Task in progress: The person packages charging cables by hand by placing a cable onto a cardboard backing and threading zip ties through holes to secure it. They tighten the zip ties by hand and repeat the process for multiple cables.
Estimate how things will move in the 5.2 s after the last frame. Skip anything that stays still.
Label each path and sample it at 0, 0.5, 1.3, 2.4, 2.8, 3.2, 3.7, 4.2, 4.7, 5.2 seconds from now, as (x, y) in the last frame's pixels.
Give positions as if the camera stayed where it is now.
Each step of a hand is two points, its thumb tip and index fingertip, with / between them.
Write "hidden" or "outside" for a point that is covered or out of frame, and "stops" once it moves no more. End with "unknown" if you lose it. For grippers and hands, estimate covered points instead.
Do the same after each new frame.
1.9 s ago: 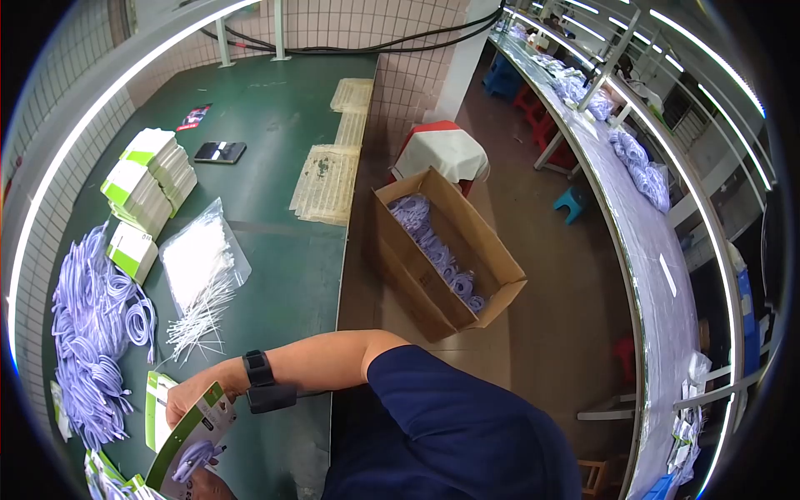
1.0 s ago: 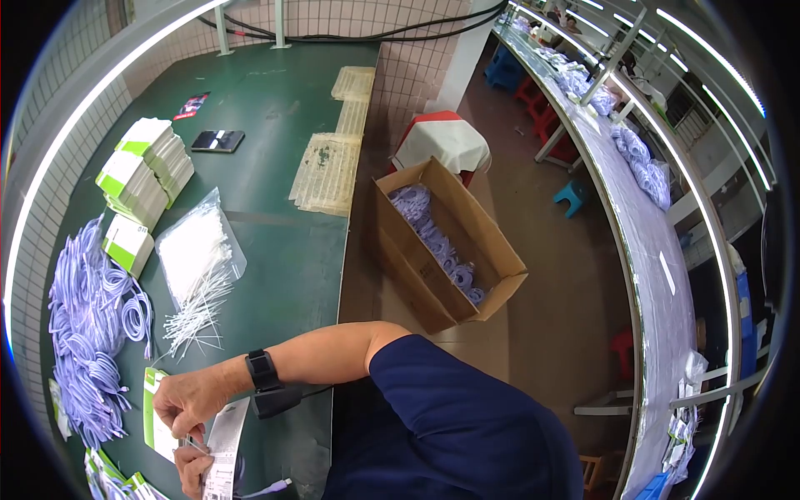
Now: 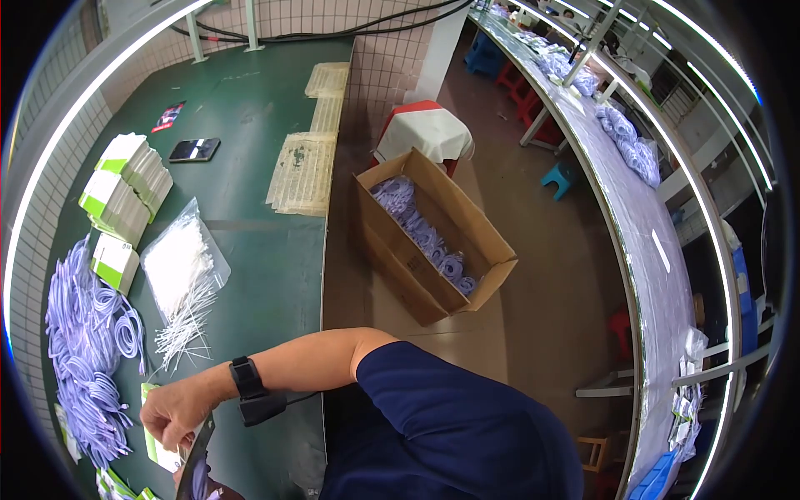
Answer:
green and white backing card with coiled purple cable: (196, 465) (180, 456) (210, 468) (191, 465) (192, 466) (191, 460) (191, 460) (190, 464) (200, 452) (200, 452)
left hand: (197, 465)/(189, 461) (192, 473)/(193, 471) (209, 481)/(181, 467) (201, 478)/(187, 474) (200, 475)/(189, 475) (198, 470)/(189, 470) (200, 471)/(188, 469) (200, 473)/(190, 473) (207, 472)/(197, 472) (207, 472)/(198, 473)
right hand: (173, 450)/(173, 443) (169, 439)/(152, 431) (196, 454)/(182, 455) (190, 457)/(184, 452) (192, 453)/(182, 454) (194, 448)/(183, 451) (193, 449)/(183, 451) (184, 449)/(176, 452) (179, 356)/(176, 348) (170, 358)/(167, 352)

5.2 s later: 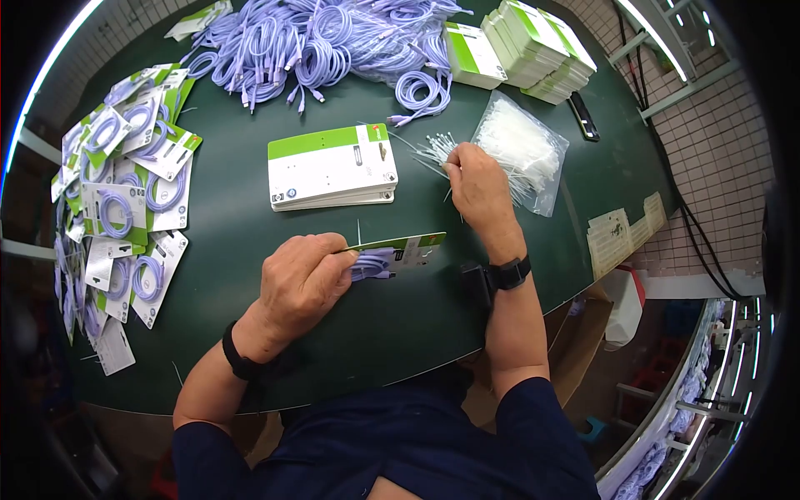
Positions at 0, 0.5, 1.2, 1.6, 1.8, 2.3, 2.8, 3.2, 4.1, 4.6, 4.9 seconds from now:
green and white backing card with coiled purple cable: (385, 255) (396, 266) (399, 270) (400, 270) (401, 271) (380, 290) stops
white zip tie: hidden hidden hidden (458, 177) (456, 178) (406, 198) (371, 230) (366, 234) (361, 240) stops
left hand: (341, 263)/(347, 257) (351, 273)/(359, 268) (354, 275)/(360, 271) (355, 277)/(362, 270) (358, 278)/(363, 270) (347, 299)/(350, 292) (345, 297)/(346, 290) (346, 286)/(345, 287) stops
right hand: (448, 168)/(453, 162) (452, 166)/(453, 162) (456, 166)/(457, 163) (468, 153)/(469, 153) (473, 145)/(472, 148) (406, 179)/(405, 180) (369, 212)/(368, 211) (367, 217)/(364, 216) (357, 230)/(357, 230) stops

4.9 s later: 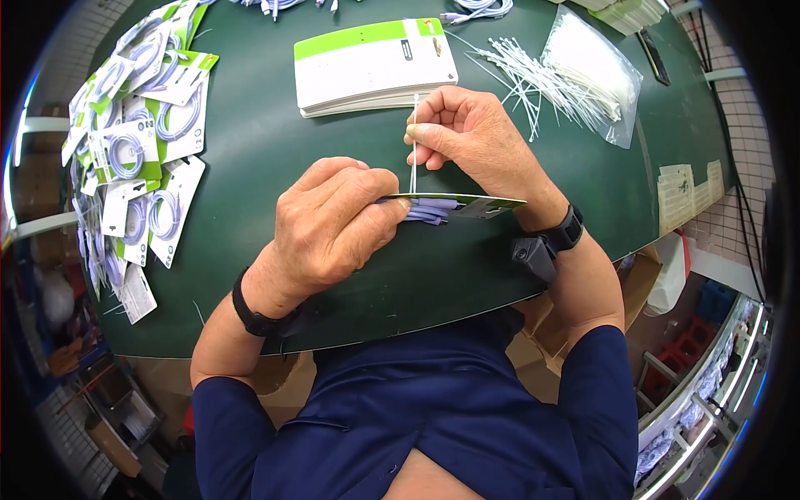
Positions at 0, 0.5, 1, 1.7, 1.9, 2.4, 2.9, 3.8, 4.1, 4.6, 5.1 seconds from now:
green and white backing card with coiled purple cable: (431, 206) (432, 206) (436, 207) (439, 213) (430, 210) (389, 197) (382, 194) (393, 203) (394, 205) (400, 211) (403, 213)
white zip tie: (415, 147) (413, 165) (416, 190) (419, 199) (413, 172) (369, 148) (369, 142) (387, 146) (378, 145) (374, 143) (382, 144)
left hand: (392, 206)/(391, 201) (393, 205)/(391, 202) (397, 206)/(393, 207) (389, 211)/(395, 209) (382, 203)/(390, 194) (359, 175)/(360, 159) (359, 170)/(362, 153) (365, 182)/(369, 166) (362, 184)/(366, 169) (371, 186)/(374, 173) (375, 193)/(380, 181)
right hand: (410, 130)/(411, 130) (409, 143)/(410, 142) (416, 166)/(414, 162) (406, 187)/(394, 175) (419, 165)/(409, 151) (398, 175)/(386, 166) (397, 163)/(388, 168) (387, 156)/(383, 141) (377, 147)/(384, 136) (375, 137)/(383, 129) (377, 132)/(387, 123)

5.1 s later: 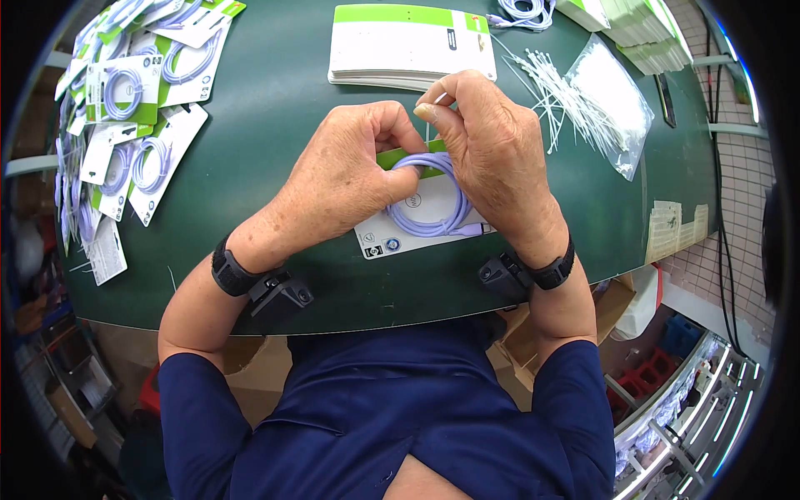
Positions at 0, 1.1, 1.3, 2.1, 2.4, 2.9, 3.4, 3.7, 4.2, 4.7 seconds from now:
green and white backing card with coiled purple cable: (434, 199) (434, 204) (433, 204) (429, 186) (432, 183) (422, 175) (423, 177) (417, 182) (435, 161) (448, 173)
white zip tie: (428, 122) (425, 129) (424, 130) (436, 185) (439, 157) (438, 151) (439, 149) (423, 153) (410, 132) (412, 137)
left hand: (406, 172)/(411, 161) (409, 179)/(413, 169) (411, 179)/(413, 168) (405, 162)/(421, 147) (403, 159)/(422, 144) (388, 153)/(413, 132) (390, 156)/(414, 135) (395, 160)/(415, 140) (380, 143)/(408, 120) (379, 151)/(414, 119)
right hand: (424, 110)/(438, 103) (428, 115)/(439, 108) (423, 129)/(427, 117) (437, 191)/(415, 173) (443, 184)/(428, 169) (444, 170)/(447, 171) (438, 165)/(449, 168) (433, 178)/(426, 178) (555, 84)/(564, 71) (493, 163)/(456, 108)

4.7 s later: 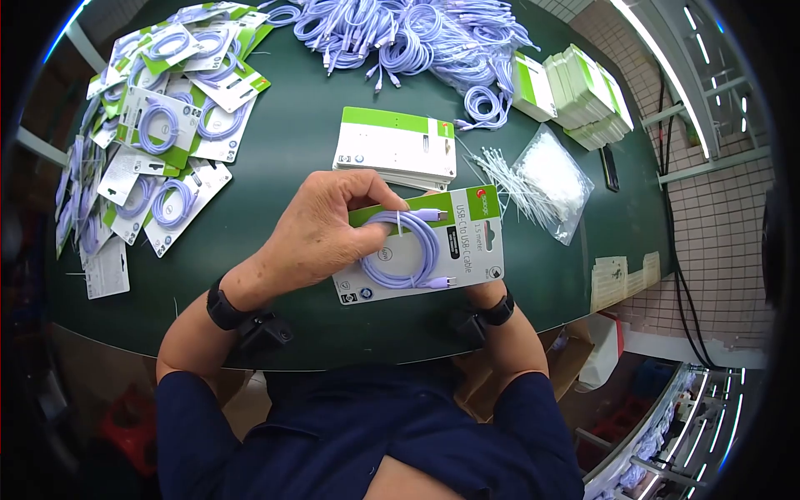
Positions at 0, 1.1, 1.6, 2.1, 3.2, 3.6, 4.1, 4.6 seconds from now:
green and white backing card with coiled purple cable: (419, 245) (419, 263) (419, 260) (408, 175) (412, 192) (420, 189) (431, 181) (434, 178)
left hand: (378, 230)/(400, 211) (388, 259)/(415, 240) (393, 260)/(414, 243) (384, 184)/(392, 133) (419, 200)/(428, 183) (417, 193)/(420, 152) (405, 188)/(403, 158) (405, 203)/(400, 167)
right hand: (448, 239)/(425, 201) (423, 215)/(427, 213) (417, 218)/(419, 217) (440, 199)/(425, 173) (429, 205)/(407, 183) (433, 195)/(415, 176) (450, 188)/(431, 169) (503, 172)/(517, 141)

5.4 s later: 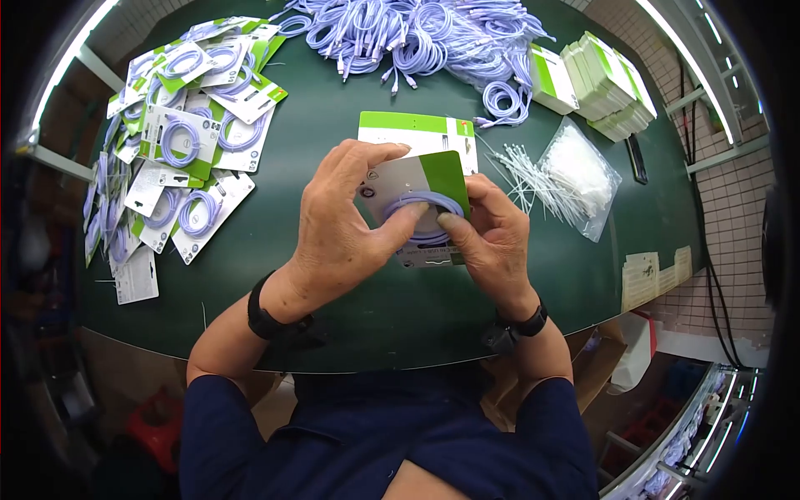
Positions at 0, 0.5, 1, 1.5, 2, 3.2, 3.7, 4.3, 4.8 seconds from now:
green and white backing card with coiled purple cable: (422, 209) (421, 211) (418, 209) (428, 198) (430, 202) (415, 193) (407, 184) (462, 297) (460, 285)
left hand: (406, 204)/(405, 154) (396, 211)/(410, 154) (398, 208)/(406, 145) (411, 207)/(414, 165) (424, 213)/(429, 192) (418, 213)/(423, 182) (408, 214)/(418, 180) (461, 335)/(481, 312) (459, 326)/(476, 300)
right hand: (437, 222)/(440, 185) (433, 221)/(438, 186) (431, 221)/(437, 185) (447, 212)/(452, 174) (444, 219)/(448, 182) (521, 170)/(523, 166) (518, 179)/(525, 175) (528, 173)/(532, 170) (526, 181)/(531, 178)

